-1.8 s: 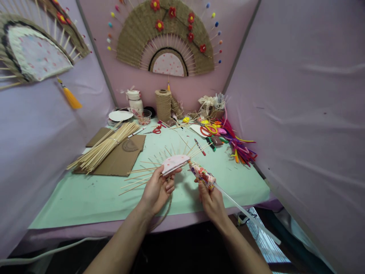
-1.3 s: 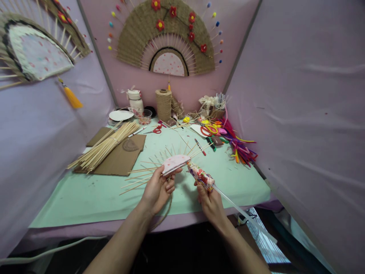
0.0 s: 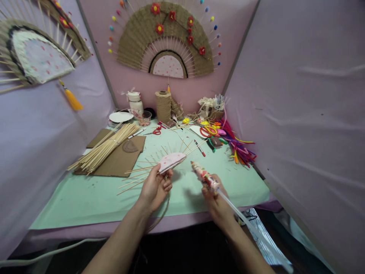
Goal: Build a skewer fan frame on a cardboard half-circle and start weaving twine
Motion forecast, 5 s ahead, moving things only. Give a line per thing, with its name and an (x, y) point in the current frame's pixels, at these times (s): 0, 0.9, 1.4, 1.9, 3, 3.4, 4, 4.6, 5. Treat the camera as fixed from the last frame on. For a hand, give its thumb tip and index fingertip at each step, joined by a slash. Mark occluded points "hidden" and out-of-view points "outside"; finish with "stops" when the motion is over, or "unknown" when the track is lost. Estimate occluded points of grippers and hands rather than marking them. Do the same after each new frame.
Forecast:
pink half-circle skewer fan frame: (170, 161) (182, 163) (178, 158) (184, 153) (191, 149) (188, 152) (188, 153) (182, 159) (179, 152)
colorful patterned glue gun: (206, 178) (244, 173) stops
length of jute twine: (164, 213) (176, 181) (183, 165) (185, 155) (162, 212) (165, 212) (162, 219) (151, 234) (152, 222)
left hand: (162, 165)/(168, 168) (172, 165)/(177, 174) (178, 172)/(174, 170) (189, 167)/(189, 151) (188, 147)/(188, 152) (183, 149)/(181, 154) (180, 151)/(180, 155) (175, 154)/(176, 157) (172, 147)/(173, 153)
right hand: (205, 183)/(202, 182) (198, 158)/(194, 154) (194, 156)/(193, 155) (190, 150)/(191, 150) (194, 149)/(191, 151) (194, 149)/(191, 153) (192, 153)/(190, 150) (181, 162)/(181, 158) (184, 147)/(185, 151)

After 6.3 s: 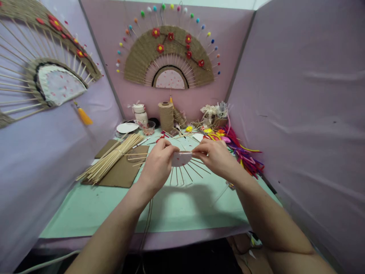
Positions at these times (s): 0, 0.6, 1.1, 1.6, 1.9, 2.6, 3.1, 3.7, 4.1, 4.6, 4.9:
pink half-circle skewer fan frame: (181, 158) (180, 161) (179, 162) (176, 162) (175, 163) (172, 163) (173, 163) stops
length of jute twine: (150, 212) (150, 210) (149, 211) (146, 208) (142, 209) (129, 210) (129, 212) (132, 209) (137, 208) (144, 209) (148, 209)
left hand: (172, 151)/(180, 152) (176, 153)/(174, 160) (173, 158)/(175, 159) (167, 160)/(175, 156) (162, 161)/(171, 158) (147, 159)/(157, 158) (149, 161)/(160, 155) (152, 159)/(159, 157) (151, 160)/(159, 160) (152, 162)/(151, 148) (152, 163)/(161, 153)
right hand: (192, 153)/(191, 156) (194, 153)/(188, 153) (188, 156)/(185, 156) (191, 157)/(184, 158) (194, 159)/(187, 159) stops

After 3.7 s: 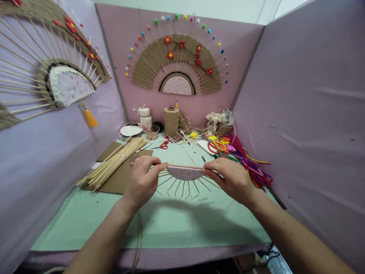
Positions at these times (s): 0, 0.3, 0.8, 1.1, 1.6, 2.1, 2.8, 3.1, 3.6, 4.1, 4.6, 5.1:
pink half-circle skewer fan frame: (185, 173) (185, 174) (186, 174) (186, 172) (188, 173) (185, 173) (180, 174) (184, 176) (184, 176) (192, 176) (194, 176) (195, 178)
length of jute twine: (140, 224) (145, 223) (153, 225) (157, 224) (159, 221) (159, 224) (159, 230) (157, 232) (158, 234) (160, 235) (166, 231) (168, 230)
left hand: (160, 167)/(168, 166) (159, 169)/(169, 168) (160, 171)/(161, 156) (161, 172)/(170, 161) (172, 170)/(173, 166) (172, 170)/(174, 166) (176, 172)/(167, 153) (176, 172)/(169, 158) (178, 173)/(171, 160) (179, 174)/(178, 171) stops
right hand: (206, 172)/(204, 170) (208, 173)/(204, 171) (208, 171)/(207, 169) (208, 170)/(205, 168) (209, 169)/(207, 166) (204, 173)/(197, 166) (187, 176)/(181, 169) (191, 176)/(190, 165) (195, 174)/(186, 168) (206, 177)/(209, 163) (214, 173)/(212, 174) (217, 172)/(213, 176)

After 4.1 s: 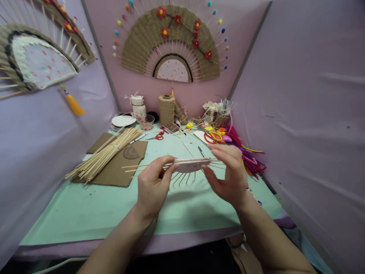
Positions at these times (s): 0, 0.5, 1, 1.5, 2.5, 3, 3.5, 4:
pink half-circle skewer fan frame: (189, 165) (190, 166) (192, 168) (190, 169) (191, 168) (186, 169) (188, 168) (197, 155)
length of jute twine: (156, 225) (162, 221) (165, 219) (164, 220) (162, 221) (162, 222) (160, 223) (150, 232)
left hand: (175, 165)/(175, 161) (174, 166)/(174, 163) (174, 165)/(173, 163) (177, 165)/(177, 164) (176, 164)/(176, 163) (177, 166)/(177, 165) (176, 166)/(177, 164) (177, 160)/(176, 147)
right hand: (203, 166)/(208, 151) (212, 162)/(210, 163) (214, 161)/(210, 166) (199, 170)/(202, 167) (207, 168)/(202, 166) (190, 172)/(182, 167) (196, 168)/(192, 160) (204, 154)/(202, 150)

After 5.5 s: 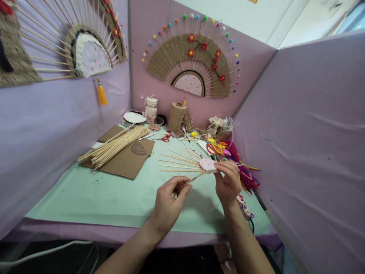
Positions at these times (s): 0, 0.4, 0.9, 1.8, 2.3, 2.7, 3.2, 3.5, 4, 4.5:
pink half-circle skewer fan frame: (206, 164) (212, 159) (201, 154) (192, 161) (189, 180) (187, 181) (186, 181) (186, 181) (186, 178) (200, 164)
length of jute twine: (194, 178) (201, 169) (190, 152) (200, 151) (194, 171) (193, 172) (190, 172) (189, 171) (190, 168) (197, 147)
left hand: (190, 185)/(189, 182) (197, 174)/(198, 170) (192, 151)/(193, 152) (194, 146)/(196, 149) (191, 169)/(191, 171) (190, 169)/(189, 171) (185, 168)/(185, 171) (184, 168)/(183, 165) (183, 166)/(183, 168) (194, 144)/(195, 143)
right hand: (215, 169)/(215, 168) (217, 162)/(219, 160) (208, 157)/(209, 155) (193, 163)/(195, 161) (203, 186)/(202, 183) (201, 178)/(198, 179) (199, 179)/(197, 180) (201, 176)/(201, 173) (201, 174)/(204, 171) (212, 156)/(212, 149)

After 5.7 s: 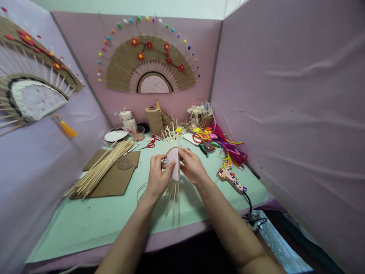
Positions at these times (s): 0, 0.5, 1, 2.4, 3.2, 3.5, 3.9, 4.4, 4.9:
pink half-circle skewer fan frame: (173, 163) (174, 166) (171, 164) (192, 158) (176, 158) (164, 153) (164, 154) (161, 157) (160, 160)
colorful patterned glue gun: (231, 178) (231, 178) (231, 178) (231, 178) (231, 178) (231, 178) (228, 174) (231, 175) (215, 182)
length of jute twine: (140, 191) (142, 191) (142, 188) (142, 164) (186, 202) (183, 215) (189, 219) (187, 218) (181, 215)
left hand: (172, 161)/(169, 157) (173, 163)/(170, 159) (171, 161)/(168, 156) (120, 168)/(124, 167) (175, 167)/(185, 165) (161, 157)/(166, 150) (161, 158)/(163, 148) (160, 160)/(160, 150) (163, 163)/(161, 154)
right hand: (177, 149)/(176, 150) (180, 151)/(176, 152) (181, 155)/(173, 150) (198, 154)/(198, 146) (181, 159)/(186, 151) (176, 167)/(177, 156) (226, 178)/(228, 170) (230, 177)/(230, 172) (210, 193)/(201, 184)

